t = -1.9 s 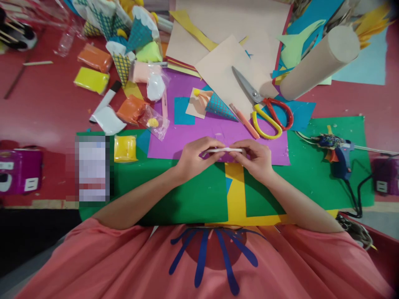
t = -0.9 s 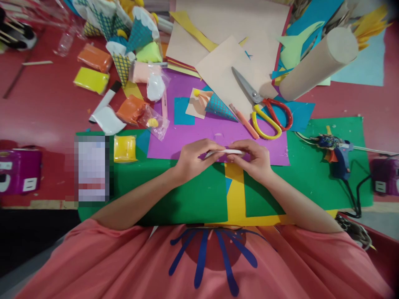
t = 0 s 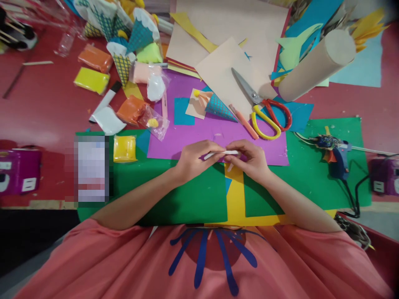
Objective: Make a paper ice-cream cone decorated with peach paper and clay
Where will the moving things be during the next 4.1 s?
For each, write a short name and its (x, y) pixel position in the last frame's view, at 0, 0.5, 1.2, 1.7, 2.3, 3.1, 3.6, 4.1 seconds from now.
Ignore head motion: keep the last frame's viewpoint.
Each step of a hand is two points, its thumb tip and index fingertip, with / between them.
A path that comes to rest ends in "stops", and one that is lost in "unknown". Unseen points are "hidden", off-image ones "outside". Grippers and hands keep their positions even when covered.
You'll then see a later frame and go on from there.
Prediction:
white clay strip: (231, 153) (230, 150) (232, 152) (233, 148) (249, 141) (250, 138) (246, 142) (243, 139)
teal paper cone with peach swirl top: (214, 105) (214, 105) (214, 105) (214, 105) (214, 105) (222, 103) (233, 119) hidden
left hand: (224, 155)/(225, 153) (225, 155)/(225, 148) (224, 154)/(224, 152) (223, 151)/(221, 143) (212, 131)/(205, 117) (224, 107)/(216, 80) (225, 110)/(221, 96) unknown
right hand: (224, 159)/(224, 150) (226, 152)/(227, 150) (225, 155)/(223, 151) (229, 149)/(227, 146) (251, 124)/(246, 127) (251, 118)/(244, 124) (242, 126)/(239, 133) (242, 135)/(233, 140)

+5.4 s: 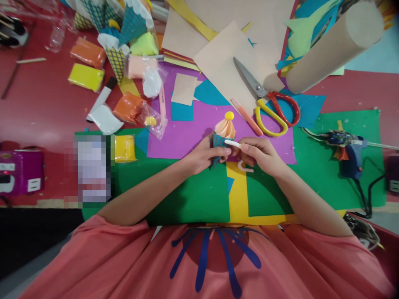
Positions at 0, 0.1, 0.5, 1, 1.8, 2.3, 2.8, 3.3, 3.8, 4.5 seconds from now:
white clay strip: (236, 145) (236, 144) (236, 145) (236, 142) (234, 144) (231, 143) (231, 143) (228, 138) (227, 142) (226, 143)
left hand: (235, 153)/(230, 144) (236, 154)/(230, 143) (233, 141)/(233, 144) (224, 129)/(228, 145) (220, 126)/(234, 136) (222, 127)/(232, 140) (224, 122)/(236, 143) (214, 116)/(227, 141) (217, 121)/(229, 142) (219, 123)/(232, 141)
right hand: (240, 143)/(235, 158) (240, 144)/(235, 157) (238, 145)/(233, 157) (235, 146)/(239, 143) (236, 147)/(237, 141) (234, 145)/(242, 139) (234, 146)/(245, 139) (233, 149)/(240, 137) (236, 145)/(241, 143) (235, 147)/(242, 141)

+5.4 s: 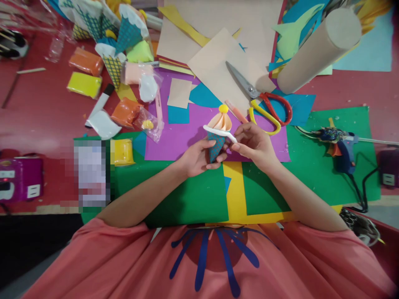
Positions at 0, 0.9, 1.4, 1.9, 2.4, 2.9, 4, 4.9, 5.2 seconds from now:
white clay strip: (221, 133) (222, 136) (223, 140) (223, 142) (226, 138) (229, 139) (226, 137) (224, 143) (226, 150)
teal paper cone with peach swirl top: (218, 136) (220, 136) (219, 139) (219, 140) (221, 138) (225, 139) (219, 138) (220, 140) (225, 141)
left hand: (220, 144)/(225, 142) (220, 136)/(224, 147) (216, 126)/(221, 151) (215, 124)/(225, 149) (216, 126)/(224, 143) (227, 141)/(227, 148) (216, 126)/(228, 147) (217, 132)/(228, 153) (214, 145)/(227, 141)
right hand: (230, 146)/(236, 137) (235, 140)/(238, 139) (231, 147)/(236, 141) (233, 146)/(235, 143) (233, 144)/(236, 142) (230, 145)/(241, 142) (238, 144)/(239, 140) (234, 149)/(238, 143) (239, 153)/(244, 137)

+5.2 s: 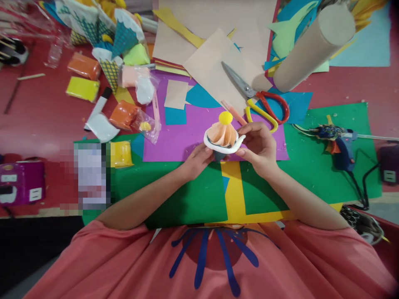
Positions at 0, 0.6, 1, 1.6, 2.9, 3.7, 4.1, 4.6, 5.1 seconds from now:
teal paper cone with peach swirl top: (221, 141) (222, 148) (218, 149) (217, 151) (217, 151) (215, 152) (215, 152) (215, 153) (220, 151)
left hand: (210, 145)/(224, 140) (208, 150)/(220, 130) (217, 146)/(220, 124) (222, 151)/(221, 132) (221, 146)/(217, 133) (222, 146)/(217, 135) (218, 143)/(216, 133) (214, 142)/(219, 135) (213, 135)/(221, 124)
right hand: (234, 153)/(240, 136) (231, 151)/(237, 146) (224, 155)/(222, 145) (220, 156)/(214, 150) (224, 152)/(221, 149) (222, 154)/(218, 153) (225, 151)/(222, 151) (226, 149)/(224, 150) (228, 147)/(224, 149)

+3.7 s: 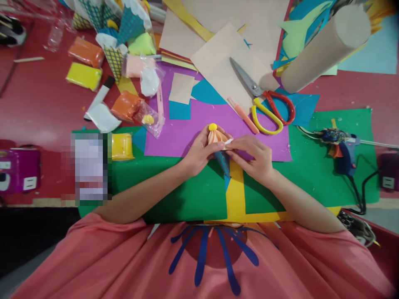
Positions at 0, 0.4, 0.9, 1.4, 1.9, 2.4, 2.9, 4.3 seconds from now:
teal paper cone with peach swirl top: (219, 149) (219, 150) (220, 150) (225, 149) (223, 152) (224, 153) (223, 152) (228, 153)
left hand: (227, 143)/(221, 133) (223, 141)/(221, 130) (220, 140)/(224, 132) (219, 132)/(227, 121) (227, 149)/(227, 139) (223, 148)/(227, 141) (218, 144)/(224, 140) (225, 140)/(234, 128)
right hand: (227, 152)/(222, 150) (230, 149)/(226, 149) (231, 147)/(229, 148) (233, 145)/(229, 146) (233, 144)/(230, 147) (232, 144)/(231, 146) (232, 142)/(236, 143) (230, 146)/(227, 138)

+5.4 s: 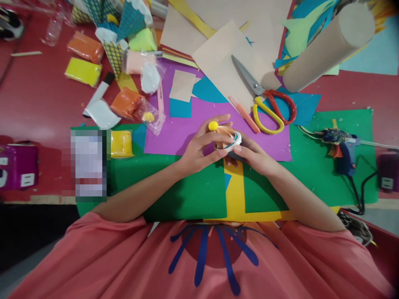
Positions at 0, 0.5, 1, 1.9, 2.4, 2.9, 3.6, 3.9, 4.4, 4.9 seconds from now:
teal paper cone with peach swirl top: (228, 142) (228, 143) (232, 141) (232, 137) (231, 137) (229, 138) (228, 141) (229, 140) (230, 134) (230, 136)
left hand: (225, 153)/(231, 141) (228, 154)/(232, 142) (225, 154)/(229, 150) (220, 147)/(225, 137) (224, 150)/(226, 141) (222, 147)/(222, 144) (227, 153)/(226, 147) (227, 151)/(225, 147) (221, 145)/(221, 135) (224, 147)/(223, 142)
right hand: (231, 147)/(219, 138) (229, 147)/(219, 139) (228, 152)/(218, 128) (221, 151)/(221, 121) (219, 149)/(223, 120) (222, 150)/(223, 120) (226, 146)/(223, 133) (227, 145)/(223, 132) (224, 146)/(228, 122) (223, 149)/(228, 123)

